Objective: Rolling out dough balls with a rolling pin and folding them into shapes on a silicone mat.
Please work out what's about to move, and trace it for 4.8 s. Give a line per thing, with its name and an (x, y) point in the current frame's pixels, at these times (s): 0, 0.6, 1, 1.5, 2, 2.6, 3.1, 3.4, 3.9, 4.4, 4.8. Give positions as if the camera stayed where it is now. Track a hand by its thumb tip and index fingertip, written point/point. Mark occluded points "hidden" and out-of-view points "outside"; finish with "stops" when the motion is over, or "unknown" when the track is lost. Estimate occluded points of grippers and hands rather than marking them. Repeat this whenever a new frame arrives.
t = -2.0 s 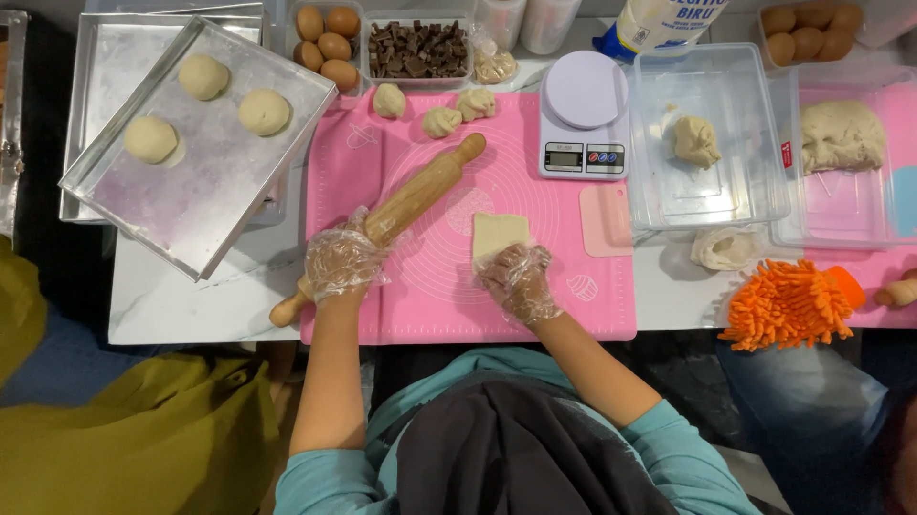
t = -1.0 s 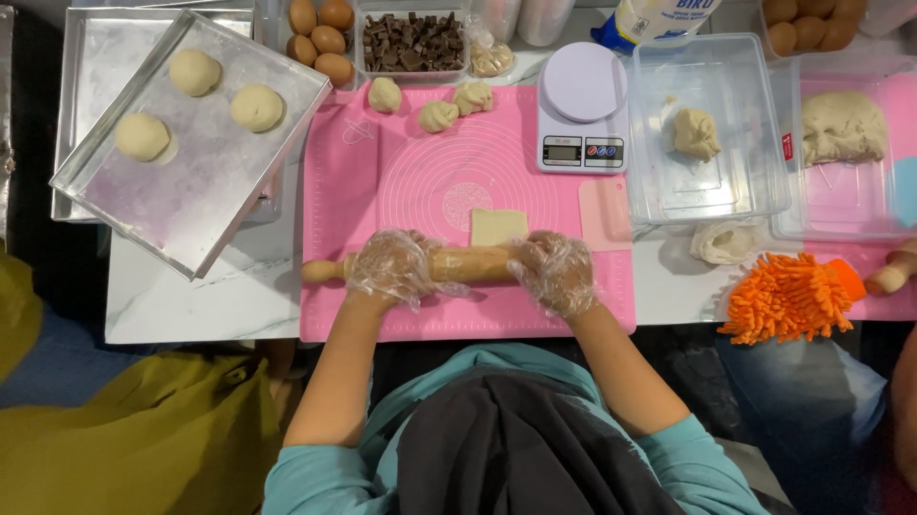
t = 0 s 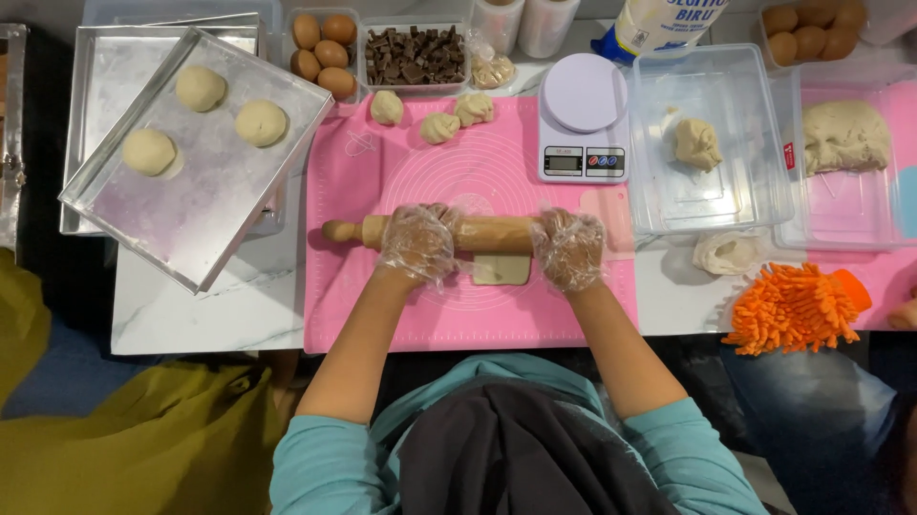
wooden rolling pin: (463, 233) (459, 262) (459, 273) (365, 256) (414, 259) (463, 231) (460, 228) (457, 227) (455, 231) (452, 260) (456, 277)
left hand: (460, 267)/(455, 223) (462, 286)/(457, 246) (448, 284)/(430, 234) (387, 274)/(355, 244) (412, 270)/(400, 233) (484, 229)/(452, 232) (440, 232)/(432, 210) (444, 227)/(436, 204) (445, 231)/(434, 207) (454, 268)/(438, 235) (467, 294)/(448, 253)
right hand: (528, 227)/(539, 223) (532, 280)/(548, 259) (564, 279)/(585, 259) (483, 272)/(502, 225) (607, 232)/(597, 204) (567, 222)/(573, 208) (524, 207)/(539, 209) (528, 208)/(548, 218) (531, 225)/(545, 213) (531, 275)/(546, 251) (536, 298)/(541, 276)

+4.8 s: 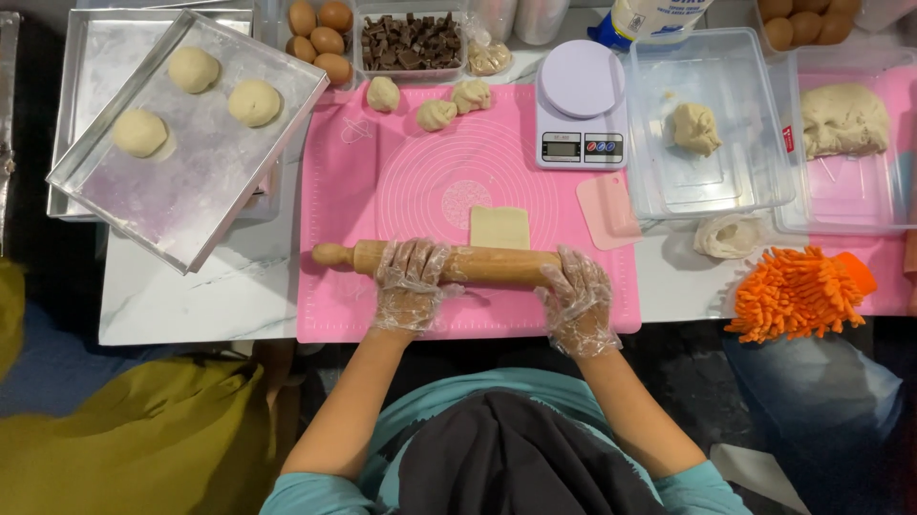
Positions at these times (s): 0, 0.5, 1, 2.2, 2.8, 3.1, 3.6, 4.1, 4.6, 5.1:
wooden rolling pin: (457, 263) (460, 232) (460, 222) (462, 253) (459, 232) (462, 227) (463, 233) (462, 257) (389, 221) (375, 238)
left hand: (468, 281)/(449, 239) (449, 231)/(435, 217) (461, 209)/(439, 196) (470, 266)/(455, 229) (463, 223)/(446, 219) (464, 214)/(445, 209) (467, 230)/(450, 221) (478, 282)/(458, 240) (408, 243)/(370, 216) (393, 256)/(362, 225)
right hand: (539, 284)/(544, 260) (536, 211)/(546, 207) (538, 201)/(545, 195) (534, 265)/(554, 246) (547, 215)/(552, 219) (547, 202)/(559, 212) (549, 218)/(556, 219) (545, 277)/(575, 237) (585, 245)/(597, 226) (572, 244)/(577, 227)

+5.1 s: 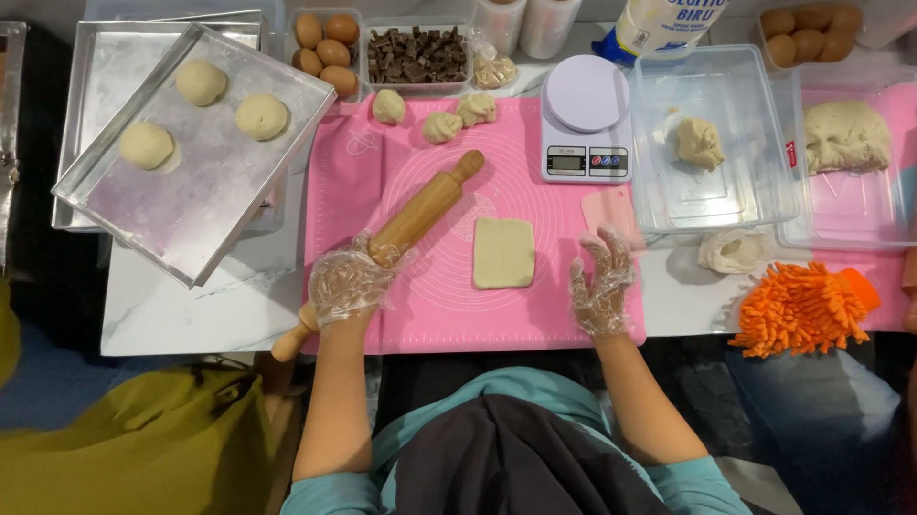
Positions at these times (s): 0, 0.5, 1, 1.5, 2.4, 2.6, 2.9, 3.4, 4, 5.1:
wooden rolling pin: (380, 253) (383, 253) (378, 253) (341, 255) (352, 258) stops
left hand: (397, 270)/(367, 239) (402, 272)/(373, 239) (400, 269)/(370, 234) (373, 274)/(343, 235) (407, 79)/(402, 81) (391, 45)/(371, 51) (421, 39)/(411, 44) (416, 47)/(409, 56) (508, 272)/(499, 263) (486, 229)/(479, 210)
right hand: (576, 259)/(582, 242) (557, 264)/(553, 248) (482, 282)/(484, 228) (510, 244)/(516, 197) (552, 198)/(538, 207) (550, 198)/(536, 209) (550, 195)/(535, 209) (550, 196)/(535, 210) (563, 200)/(547, 212) (518, 279)/(520, 271)

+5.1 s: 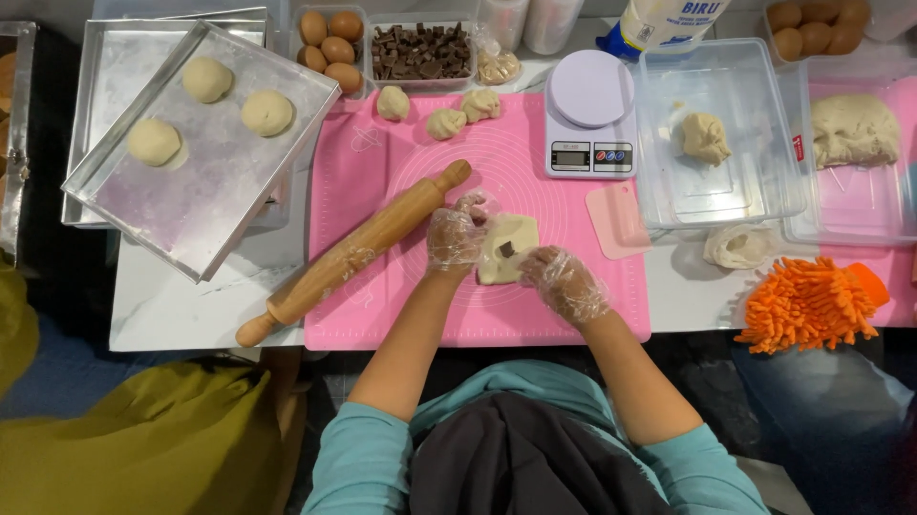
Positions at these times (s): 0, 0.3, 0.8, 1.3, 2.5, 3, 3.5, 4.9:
flattened square of dough: (506, 250) (494, 250) (487, 258) (501, 256) (440, 245) (421, 242) (416, 234) (417, 227)
left hand: (491, 225)/(483, 207) (475, 219)/(478, 201) (469, 238)/(479, 228) (486, 263)/(480, 254) (415, 212)/(451, 207) (380, 222)/(407, 205) (384, 217)/(402, 204) (384, 208)/(406, 190)
right hand: (522, 276)/(525, 268) (504, 250)/(507, 246) (501, 251)/(504, 242) (515, 263)/(512, 252) (506, 210)/(508, 185) (506, 310)/(498, 258) (516, 297)/(515, 247) (538, 258)/(531, 241)

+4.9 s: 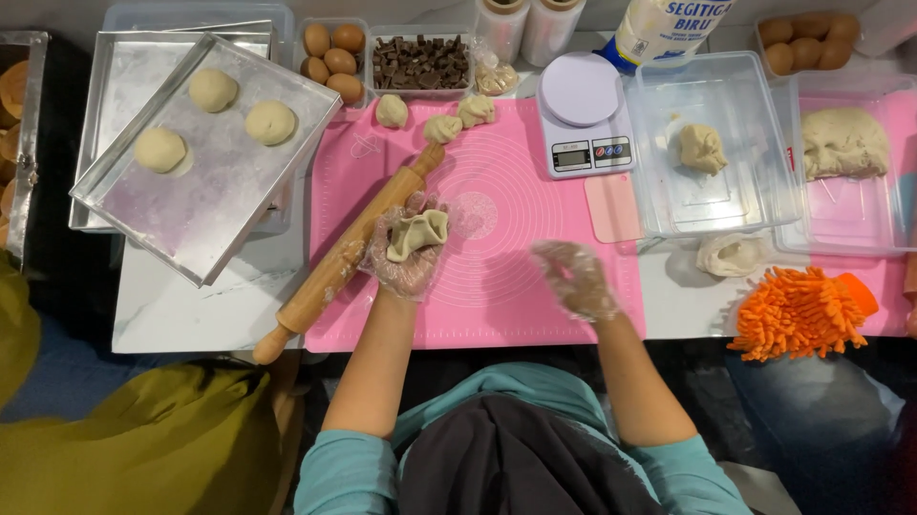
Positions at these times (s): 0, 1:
right hand: (536, 264)/(530, 247) (643, 230)/(649, 232)

